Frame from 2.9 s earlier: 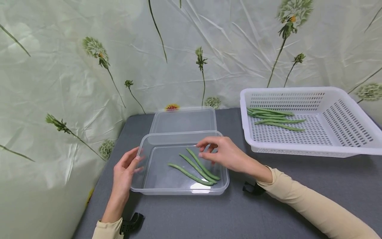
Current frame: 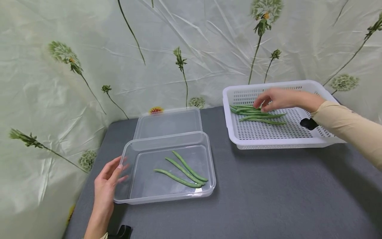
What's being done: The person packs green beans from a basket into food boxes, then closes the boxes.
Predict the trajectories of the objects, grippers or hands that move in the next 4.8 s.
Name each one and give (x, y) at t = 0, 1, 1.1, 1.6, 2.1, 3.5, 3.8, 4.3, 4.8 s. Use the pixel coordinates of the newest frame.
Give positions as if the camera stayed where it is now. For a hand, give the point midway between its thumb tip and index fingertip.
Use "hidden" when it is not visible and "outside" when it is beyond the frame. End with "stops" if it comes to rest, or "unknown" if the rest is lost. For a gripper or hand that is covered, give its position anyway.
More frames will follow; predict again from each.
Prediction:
green bean: (264, 117) (264, 118) (264, 118) (264, 118) (262, 115) (257, 105) (253, 105) (235, 111) (214, 123)
right hand: (257, 110) (255, 120) (255, 120) (255, 116) (254, 108) (252, 98) (249, 98) (231, 103) (211, 115)

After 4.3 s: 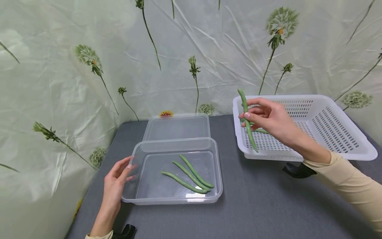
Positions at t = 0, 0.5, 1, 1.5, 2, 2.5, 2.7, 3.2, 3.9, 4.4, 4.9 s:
green bean: (247, 120) (227, 130) (202, 147) (192, 169) (185, 180) stops
right hand: (243, 112) (223, 122) (196, 141) (181, 164) (183, 166) (192, 155) (202, 149) (233, 130) (252, 118) (263, 124) (265, 130)

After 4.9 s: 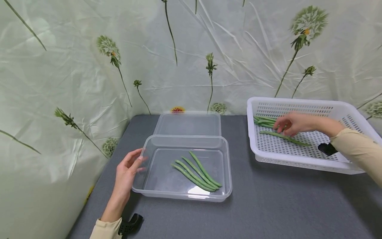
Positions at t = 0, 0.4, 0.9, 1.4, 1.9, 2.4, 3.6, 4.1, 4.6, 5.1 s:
green bean: (285, 137) (285, 137) (286, 134) (291, 130) (294, 131) (290, 128) (248, 128) (215, 144) (197, 166) (196, 178)
right hand: (279, 133) (276, 137) (276, 132) (279, 127) (284, 125) (282, 122) (244, 121) (210, 138) (190, 164) (189, 177)

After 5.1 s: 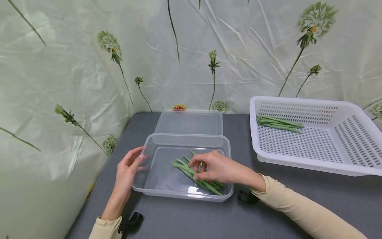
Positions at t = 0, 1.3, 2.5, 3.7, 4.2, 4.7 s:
green bean: (197, 178) (185, 188) stops
right hand: (190, 176) (226, 153) (280, 134) (277, 122) stops

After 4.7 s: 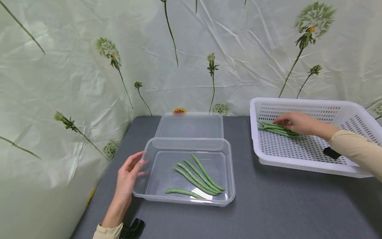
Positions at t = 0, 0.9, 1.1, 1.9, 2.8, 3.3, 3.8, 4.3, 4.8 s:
green bean: (282, 127) (288, 125) (288, 126) (296, 125) (289, 134) (273, 139) (247, 142) (219, 151) (207, 156)
right hand: (279, 126) (282, 122) (283, 122) (290, 120) (285, 127) (270, 132) (244, 136) (216, 146) (201, 154)

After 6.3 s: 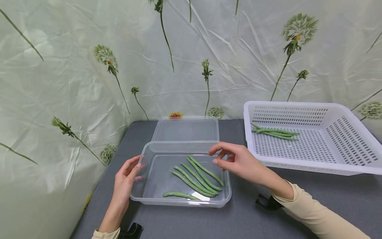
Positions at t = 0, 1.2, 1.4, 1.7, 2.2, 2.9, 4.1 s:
right hand: (210, 160) (253, 145) (258, 137) (265, 127) (268, 116) (267, 124) (268, 128)

